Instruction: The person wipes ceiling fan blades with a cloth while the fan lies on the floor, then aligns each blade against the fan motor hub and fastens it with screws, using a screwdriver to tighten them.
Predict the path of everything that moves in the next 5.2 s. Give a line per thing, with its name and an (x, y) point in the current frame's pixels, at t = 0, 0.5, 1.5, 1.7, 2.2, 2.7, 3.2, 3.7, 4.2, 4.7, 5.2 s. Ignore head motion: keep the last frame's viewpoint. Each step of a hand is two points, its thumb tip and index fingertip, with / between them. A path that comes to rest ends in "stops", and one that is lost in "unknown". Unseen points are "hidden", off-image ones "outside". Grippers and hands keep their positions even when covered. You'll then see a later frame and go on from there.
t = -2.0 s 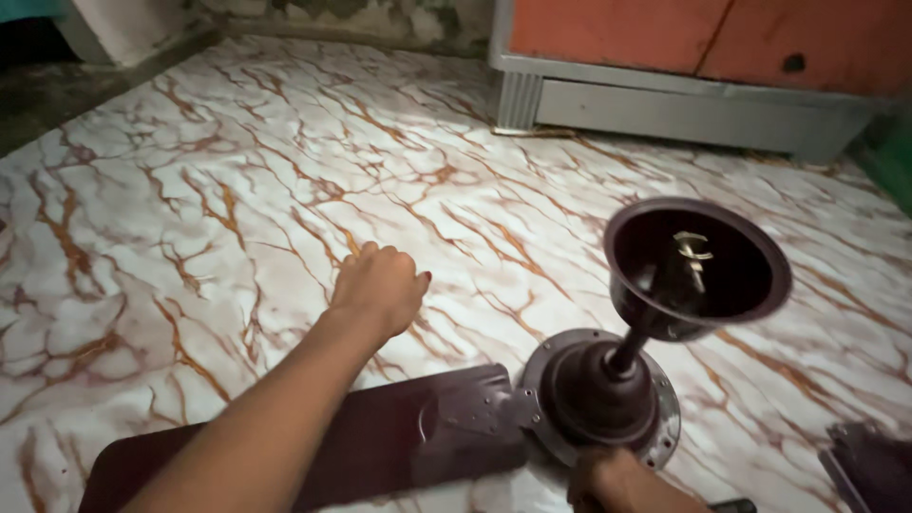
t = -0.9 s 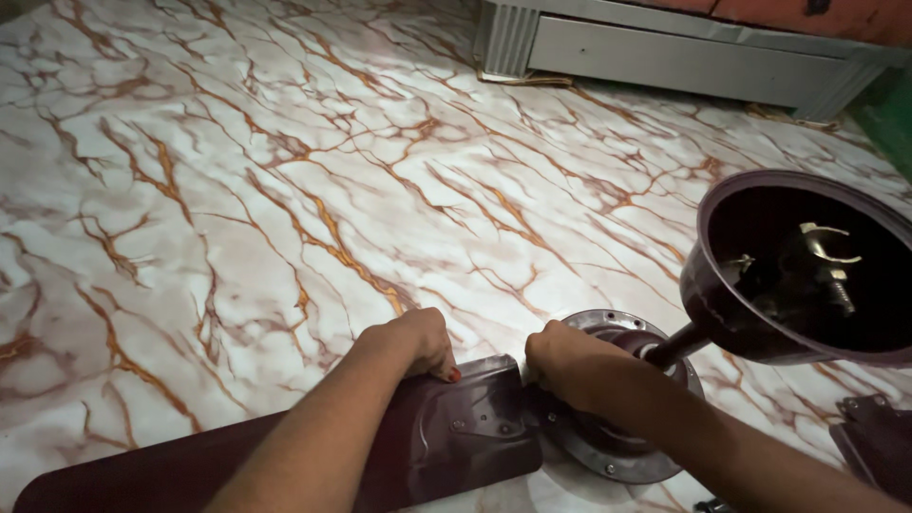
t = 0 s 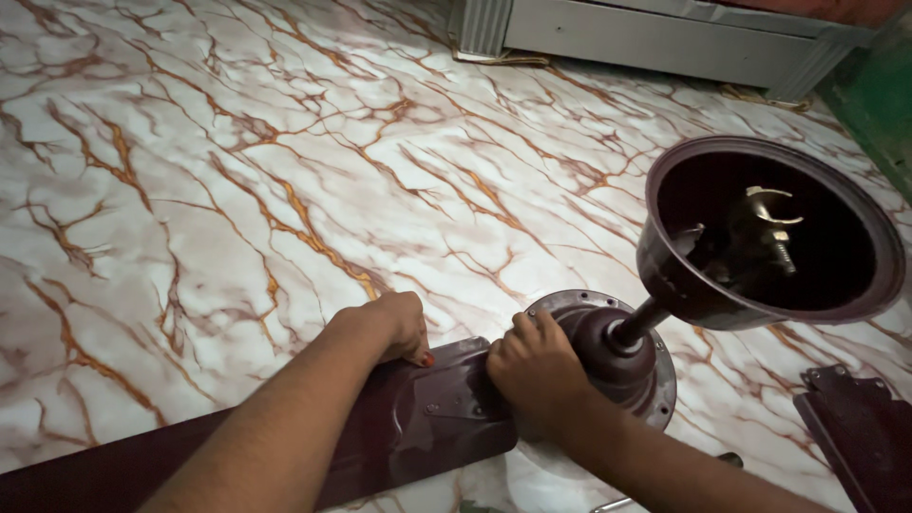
black-handled screwdriver: (677, 479) (677, 479) (677, 479) (677, 479) (677, 479) (677, 479) (677, 479) (677, 479) (682, 497) (678, 494) (592, 372)
left hand: (414, 362)/(420, 358) (412, 361)/(418, 358) (417, 364)/(421, 357) (415, 362)/(420, 356) (420, 364)/(418, 354) (422, 370)/(418, 353) (419, 366)/(417, 353) (433, 366)/(427, 342) (454, 346)/(454, 336) (433, 342)/(421, 330) (413, 317)/(377, 318)
right hand: (512, 370)/(505, 346) (511, 379)/(513, 366) (519, 373)/(520, 362) (517, 376)/(519, 365) (514, 377)/(514, 367) (517, 371)/(515, 355) (507, 374)/(518, 355) (585, 465)/(596, 453) outside/(700, 465) (697, 508)/(676, 479) (610, 425)/(571, 376)

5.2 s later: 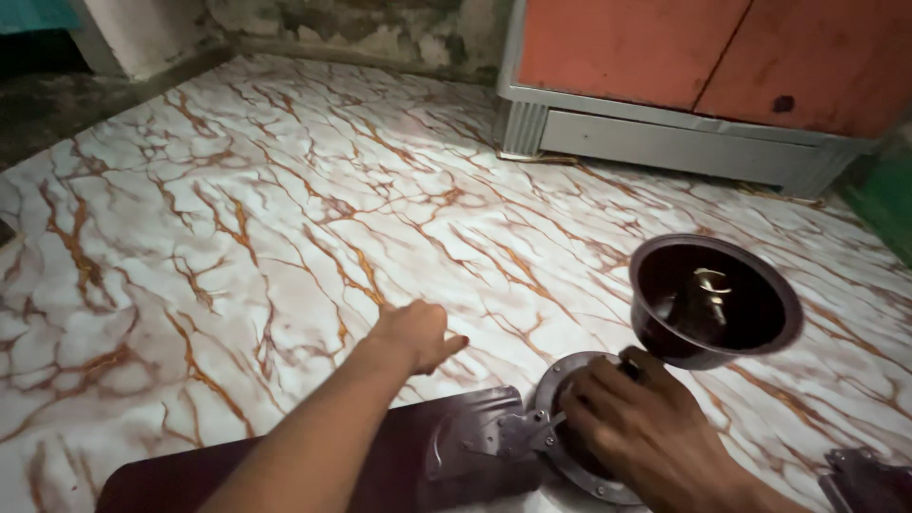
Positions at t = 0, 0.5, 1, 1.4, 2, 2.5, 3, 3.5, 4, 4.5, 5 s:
black-handled screwdriver: (591, 395) (557, 362) (555, 365) (555, 364) (547, 375) (549, 374) (548, 373) (547, 376) (545, 378) (541, 375) (538, 370)
left hand: (458, 353)/(430, 353) (438, 403)/(441, 382) (443, 406)/(449, 391) (446, 406)/(451, 393) (445, 401)/(453, 392) (445, 405)/(453, 393) (445, 411)/(452, 393) stops
right hand: (603, 434)/(574, 395) (576, 387)/(557, 364) (568, 383)/(555, 370) (567, 381)/(558, 368) (554, 371)/(548, 353) (561, 360)/(545, 340) (566, 362)/(543, 339) (560, 350)/(554, 336) (566, 366)/(572, 366) (563, 348)/(560, 327) (576, 371)/(549, 343)

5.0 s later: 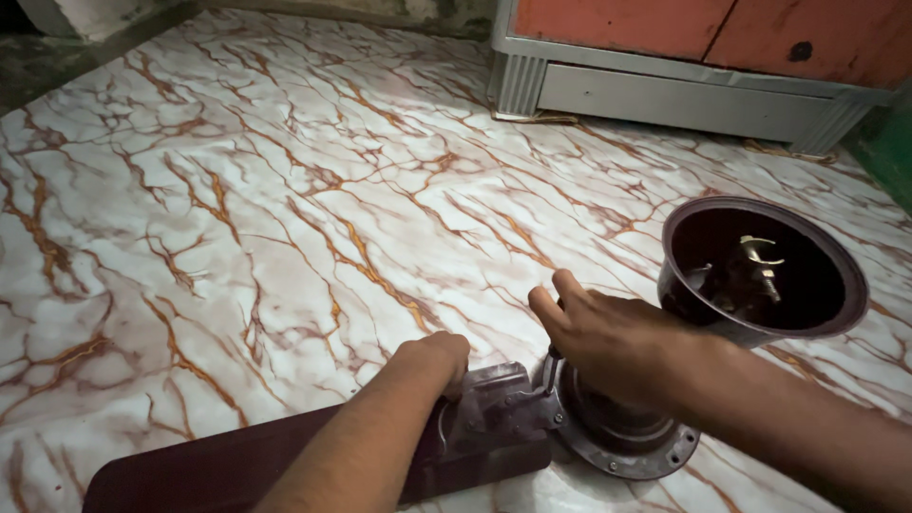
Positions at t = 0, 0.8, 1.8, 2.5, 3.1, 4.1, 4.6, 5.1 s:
right hand: (596, 352)/(564, 321) (588, 341)/(547, 317) (584, 335)/(573, 315) (580, 347)/(574, 327) (559, 346)/(552, 314) (572, 345)/(577, 324) (579, 354)/(560, 325) (555, 329)/(583, 312)

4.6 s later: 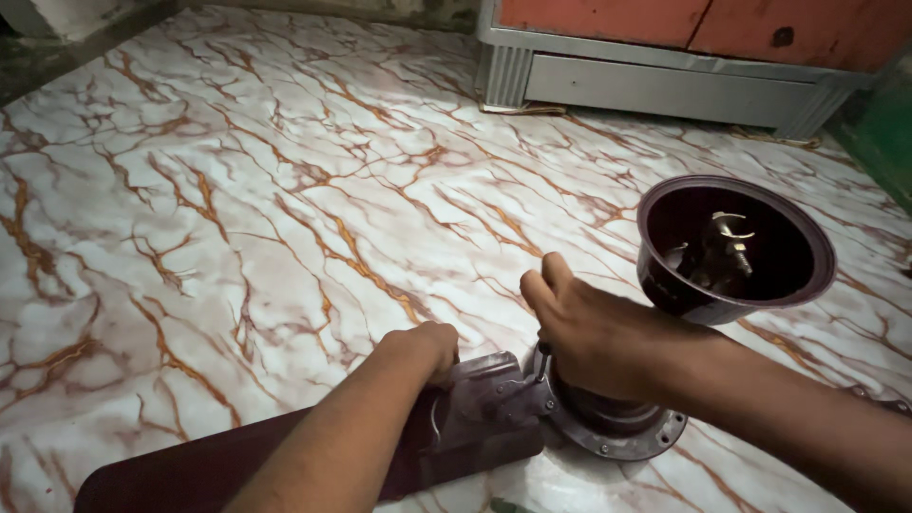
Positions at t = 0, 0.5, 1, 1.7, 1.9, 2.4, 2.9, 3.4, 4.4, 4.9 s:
black-handled screwdriver: (546, 345) (553, 345) (554, 344) (552, 346) (553, 353) (555, 347) (563, 363) (558, 355) stops
small metal screw: (539, 380) (542, 378) (541, 376) (544, 374) (545, 377) (548, 386) (559, 388) (553, 390) (550, 389) (547, 386)
left hand: (447, 387)/(447, 366) (449, 387)/(451, 366) (449, 387)/(451, 365) (450, 387)/(454, 366) (450, 397)/(454, 369) (483, 414)/(495, 356) (479, 417)/(503, 357) (472, 413)/(497, 355) (474, 420)/(497, 357) (476, 425)/(494, 357)
right hand: (564, 337)/(545, 310) (541, 314)/(568, 296) (543, 323)/(556, 298) (563, 318)/(557, 291) (539, 323)/(570, 311) (580, 329)/(561, 313) (561, 334)/(572, 320) (569, 331)/(554, 313) (569, 329)/(565, 316) (570, 350)/(571, 332)

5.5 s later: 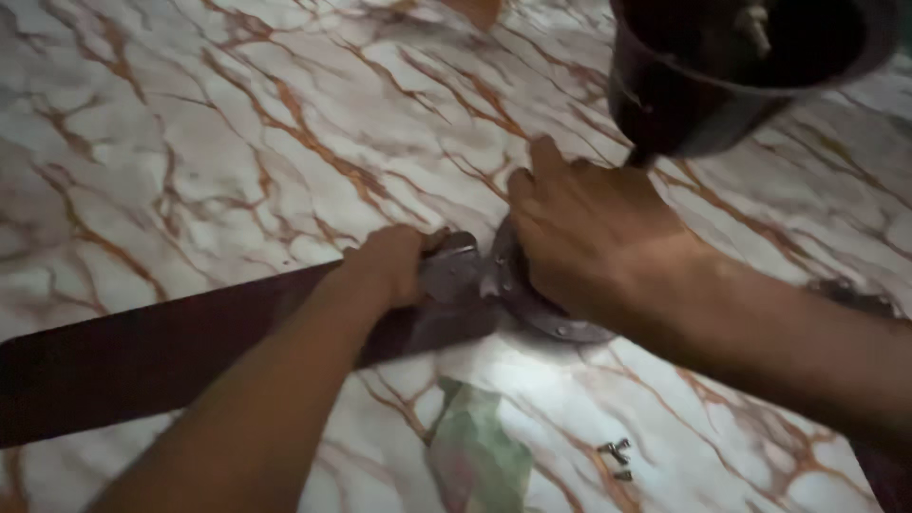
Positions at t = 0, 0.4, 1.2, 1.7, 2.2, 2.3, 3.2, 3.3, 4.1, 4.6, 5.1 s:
maroon fan motor with downrod and canopy: (591, 228) (591, 228) (591, 228) (591, 228) (591, 228) (591, 228) (615, 218) (614, 220) (612, 218) (604, 229) (604, 226)
maroon fan blade: (228, 342) (237, 338) (233, 338) (274, 332) (268, 325) (264, 319) (279, 228) (272, 227) (334, 172) (354, 156) (367, 158)
black-handled screwdriver: hidden hidden hidden hidden (520, 204) (534, 222) (687, 390) (685, 391) (671, 323) stops
pale green cloth: (479, 449) (479, 449) (479, 449) (479, 449) (479, 449) (479, 449) (479, 449) (479, 449) (479, 449) (479, 449) (493, 437)
small metal screw: (496, 256) (505, 266) hidden hidden (488, 220) (488, 220) (522, 228) (518, 233) (520, 210) (519, 219) (520, 222)
left hand: (433, 309)/(440, 251) (430, 308)/(447, 232) (423, 300)/(448, 229) (405, 251)/(415, 206) (429, 278)/(431, 245) (427, 272)/(435, 238) (421, 207)/(366, 187) (399, 189)/(339, 194) (387, 168)/(333, 195) (396, 150)/(367, 176) (490, 190)/(486, 201)
right hand: (545, 228)/(543, 210) (551, 239)/(554, 209) (529, 231)/(541, 212) (534, 202)/(528, 183) (561, 223)/(539, 193) (592, 246)/(560, 202) (746, 401)/(743, 390) (737, 400)/(734, 382) (591, 282)/(619, 195) (591, 332)/(620, 294) (506, 474)/(467, 432)

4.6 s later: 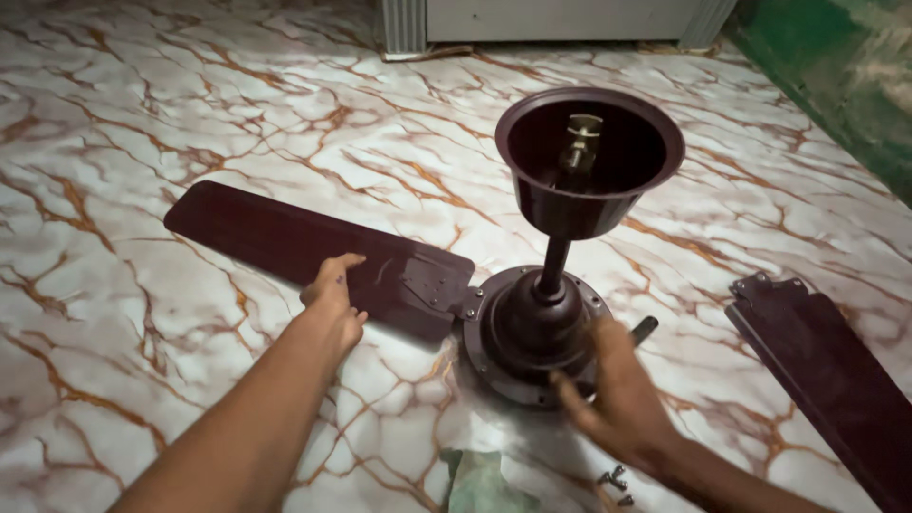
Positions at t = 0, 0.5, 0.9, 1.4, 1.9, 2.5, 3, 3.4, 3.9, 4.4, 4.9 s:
maroon fan blade: (834, 382) (834, 382) (834, 382) outside outside outside outside outside outside outside outside
pale green cloth: (480, 484) (486, 496) (747, 404) outside (877, 453) (880, 434) outside (805, 455) (443, 453) (338, 388) (320, 452)
left hand: (361, 257)/(338, 281) (448, 273)/(447, 281) (753, 360)/(742, 370) (853, 286)/(835, 295) (838, 269)/(821, 285) (782, 254)/(757, 264) (831, 251)/(759, 266) (527, 348)/(577, 289) outside/(82, 386) (88, 430)/(173, 403) (196, 439)/(240, 442)
right hand: (558, 382)/(573, 345) outside/(475, 500) (791, 424)/(767, 396) outside (880, 405)/outside (893, 389)/(906, 389) outside (759, 440)/(730, 389) (322, 465)/(357, 444) (289, 429)/(282, 400) (271, 490)/(270, 451)

